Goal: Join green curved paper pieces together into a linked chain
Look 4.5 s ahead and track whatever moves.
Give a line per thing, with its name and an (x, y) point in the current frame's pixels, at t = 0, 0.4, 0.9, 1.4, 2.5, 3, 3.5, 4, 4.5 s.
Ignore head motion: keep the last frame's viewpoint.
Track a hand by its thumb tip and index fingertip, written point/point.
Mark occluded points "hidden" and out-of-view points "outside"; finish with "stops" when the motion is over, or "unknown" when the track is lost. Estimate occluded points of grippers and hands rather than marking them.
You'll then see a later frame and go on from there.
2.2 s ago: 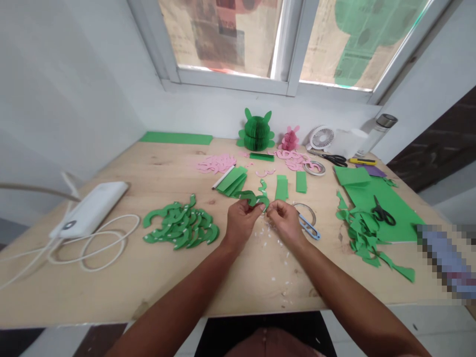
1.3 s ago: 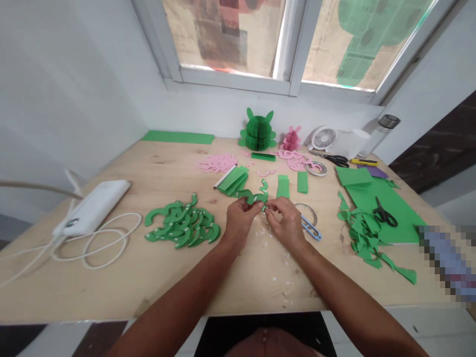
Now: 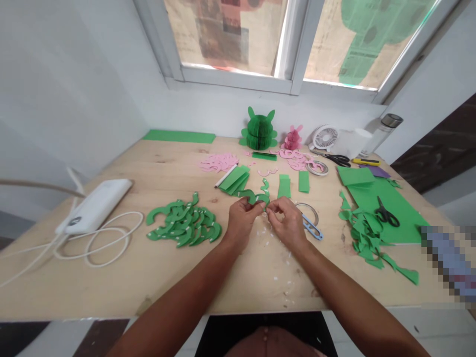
green curved paper chain: (254, 198) (248, 195) (247, 193) (249, 195) (268, 202) (269, 203) (269, 209) (269, 215) (267, 219)
left hand: (268, 206)/(262, 203) (260, 200)/(255, 199) (260, 199)/(255, 199) (261, 200)/(257, 199) (268, 203)/(265, 206) (268, 204)/(267, 208) (264, 201)/(262, 203) (267, 200)/(266, 204) (268, 202)/(265, 210)
right hand: (271, 210)/(269, 214) (265, 220)/(264, 224) (268, 215)/(266, 219) (272, 209)/(272, 209) (273, 203)/(273, 205) (272, 203)/(272, 205) (273, 203)/(270, 203) (269, 207)/(270, 209) (266, 209)/(267, 211)

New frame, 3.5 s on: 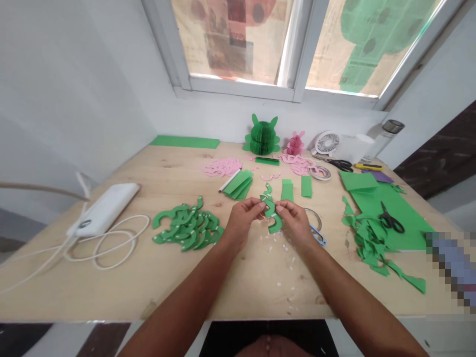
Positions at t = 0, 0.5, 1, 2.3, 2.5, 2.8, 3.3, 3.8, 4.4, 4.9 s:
green curved paper chain: (272, 213) (273, 220) (271, 224) (269, 222) stops

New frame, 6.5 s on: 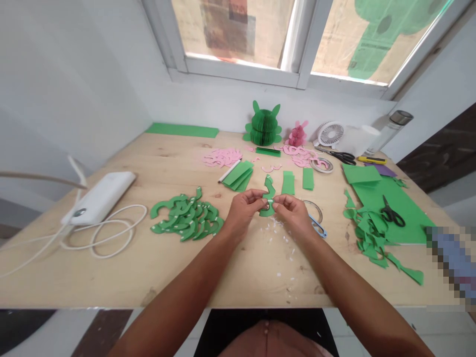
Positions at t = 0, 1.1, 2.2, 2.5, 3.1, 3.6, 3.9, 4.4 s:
left hand: (270, 200)/(267, 195) (269, 202)/(270, 202) (269, 202)/(271, 203) (266, 200)/(271, 200) (262, 200)/(265, 201) (258, 202)/(265, 199) (260, 195)/(264, 202) (269, 201)/(267, 198)

